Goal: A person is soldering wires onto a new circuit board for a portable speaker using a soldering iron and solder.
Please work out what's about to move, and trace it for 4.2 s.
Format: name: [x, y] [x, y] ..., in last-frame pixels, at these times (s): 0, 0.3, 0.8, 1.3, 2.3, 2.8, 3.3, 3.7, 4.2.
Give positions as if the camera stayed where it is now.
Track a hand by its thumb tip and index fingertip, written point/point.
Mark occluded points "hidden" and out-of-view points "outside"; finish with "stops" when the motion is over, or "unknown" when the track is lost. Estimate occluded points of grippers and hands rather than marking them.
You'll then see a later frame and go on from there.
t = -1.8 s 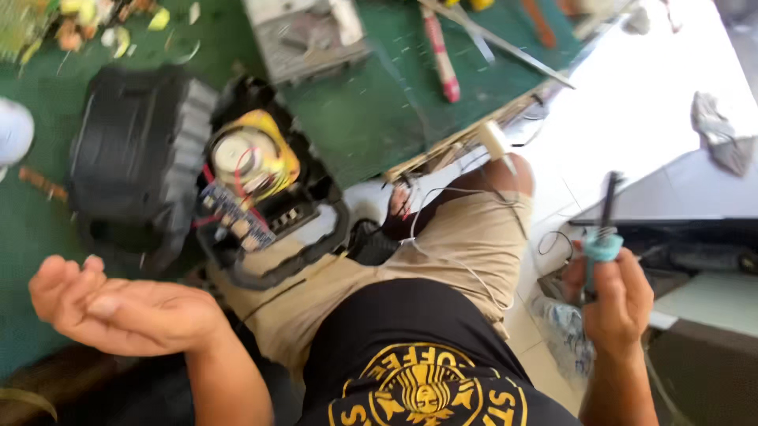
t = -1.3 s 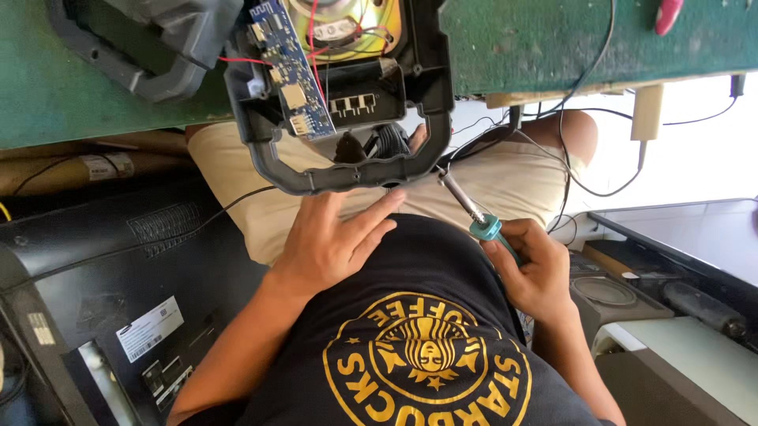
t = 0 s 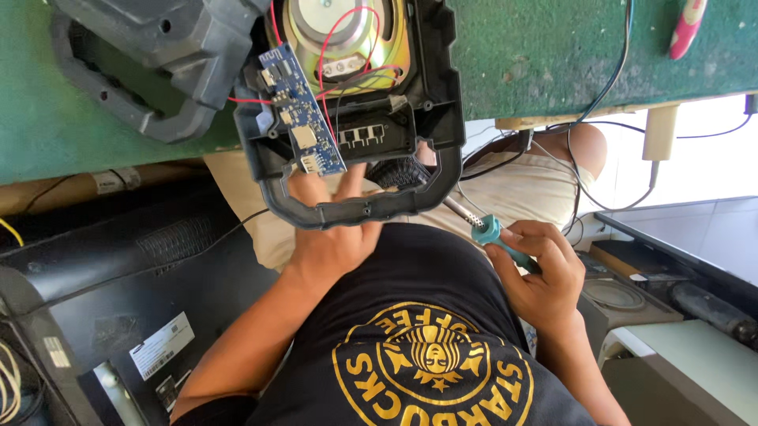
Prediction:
teal-handled soldering iron: [487, 231] [481, 223] [485, 223] [490, 226] outside outside [682, 376] [675, 307] [667, 220]
blue circuit board: [300, 111] [300, 111] [300, 111] [300, 111] [300, 111] [265, 105] [267, 110] [275, 112] [279, 115]
left hand: [375, 197]/[367, 155] [374, 203]/[391, 189] [382, 215]/[387, 205] [387, 207]/[382, 195] [283, 353]/[230, 332] [289, 183]/[195, 42] [309, 171]/[199, 55] [331, 180]/[189, 36] [278, 172]/[194, 32]
right hand: [490, 244]/[506, 236] [486, 234]/[499, 228] [492, 231]/[499, 240] [502, 232]/[505, 251] [747, 229]/[748, 233] outside outside [720, 403]/outside [751, 280]/[733, 237]

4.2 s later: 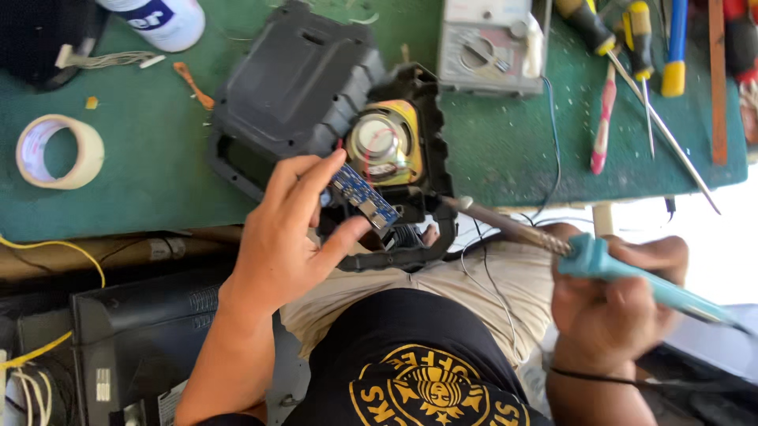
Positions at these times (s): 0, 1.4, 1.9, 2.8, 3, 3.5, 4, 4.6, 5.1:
teal-handled soldering iron: [585, 257] [480, 239] [468, 240] [465, 245] stops
blue circuit board: [361, 196] [358, 180] [364, 184] stops
left hand: [362, 223]/[339, 155] [338, 183]/[332, 149] [347, 190]/[339, 157] [349, 195]/[340, 165] stops
right hand: [628, 284]/[626, 268] [496, 250]/[508, 240] [484, 257]/[497, 242] [484, 264]/[488, 243] [483, 264]/[490, 246] [483, 266]/[487, 245] stops

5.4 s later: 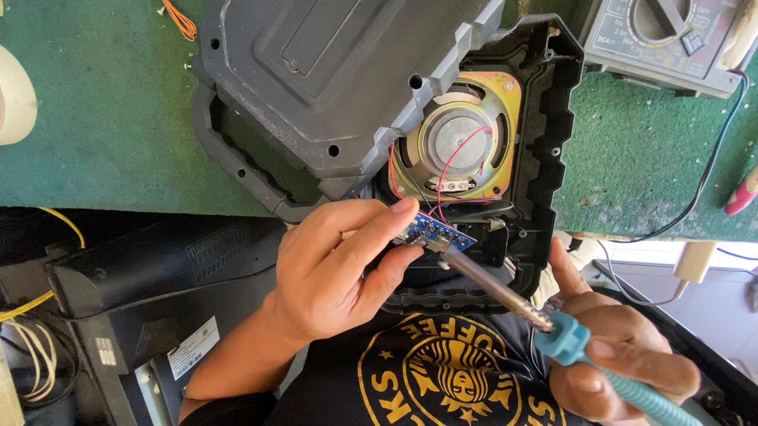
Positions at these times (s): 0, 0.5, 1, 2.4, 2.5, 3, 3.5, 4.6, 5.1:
teal-handled soldering iron: [563, 338] [582, 337] [593, 308] [651, 353] [642, 348] [610, 330] stops
blue circuit board: [435, 232] [434, 232] [401, 286] [442, 265] [447, 255] [452, 229] [456, 221] [460, 220] [462, 222]
left hand: [411, 247]/[405, 206] [411, 247]/[403, 200] [383, 294]/[364, 253] [410, 205]/[421, 217] [402, 212]/[423, 210] [401, 210]/[417, 205] [413, 201]/[422, 204] [409, 210]/[420, 203] [410, 209]/[422, 203]
right hand: [589, 374]/[609, 363] [619, 375]/[630, 355] [608, 290]/[606, 262] [702, 405]/[692, 371] [694, 398]/[684, 361] [658, 367]/[649, 340] [660, 359]/[652, 333] stops

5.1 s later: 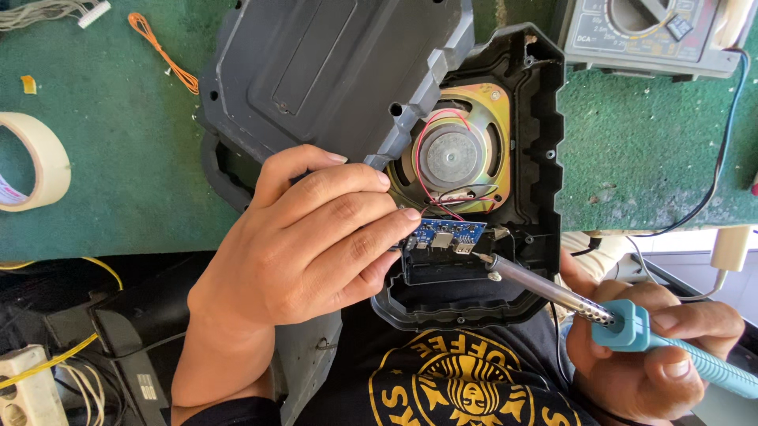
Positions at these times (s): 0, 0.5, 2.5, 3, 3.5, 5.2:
teal-handled soldering iron: [621, 325] [645, 332] hidden hidden hidden hidden
blue circuit board: [443, 235] [447, 232] hidden hidden hidden [433, 252]
left hand: [391, 228]/[405, 220] [406, 246]/[423, 224] unknown
right hand: [673, 357]/[666, 331] [705, 372]/[687, 345] unknown

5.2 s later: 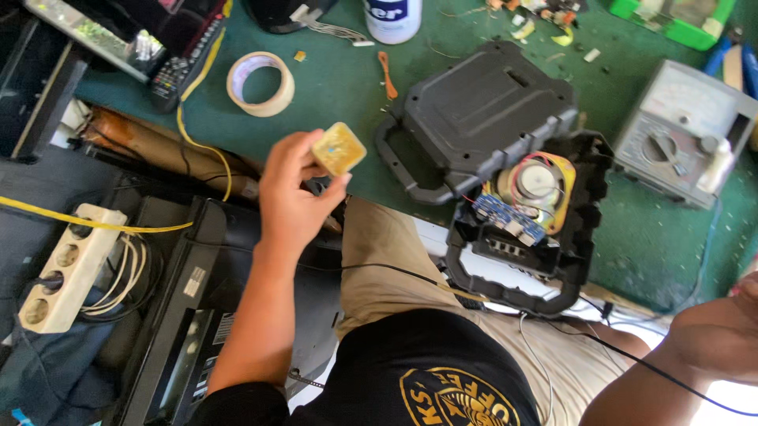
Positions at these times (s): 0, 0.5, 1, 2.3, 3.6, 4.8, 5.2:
left hand: [340, 173]/[319, 135] [347, 162]/[337, 138] [349, 167]/[356, 148] [370, 172]/[404, 166] [512, 232]/[521, 219] [512, 235]/[521, 222] [513, 224]/[526, 221]

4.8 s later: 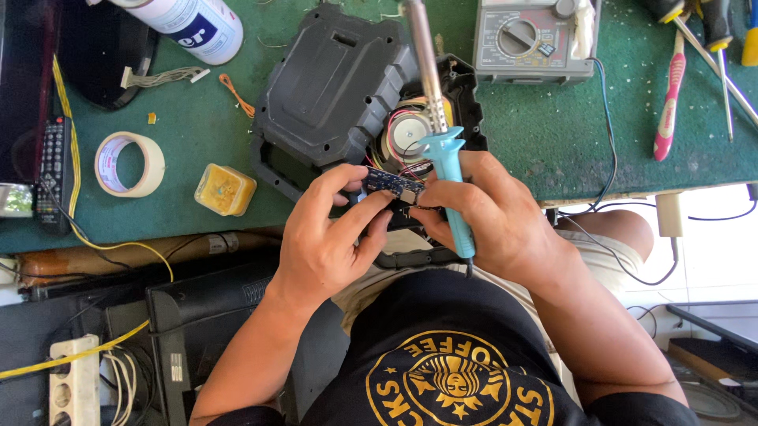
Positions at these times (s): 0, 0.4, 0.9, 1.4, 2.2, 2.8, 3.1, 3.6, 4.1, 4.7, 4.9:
teal-handled soldering iron: [442, 144] [444, 147] [472, 150] [604, 261] [493, 262] stops
blue circuit board: [394, 187] [394, 189] [409, 202] [400, 198] stops
left hand: [384, 210]/[385, 195] [383, 198]/[387, 192] [388, 205]/[371, 196] [358, 200]/[365, 188] [371, 200]/[369, 192] [368, 200]/[370, 190] stops
right hand: [421, 207]/[427, 192] [418, 211]/[428, 194] [431, 234]/[454, 198] [612, 245]/[653, 235] [510, 286]/[515, 264] [505, 285]/[511, 263] stops

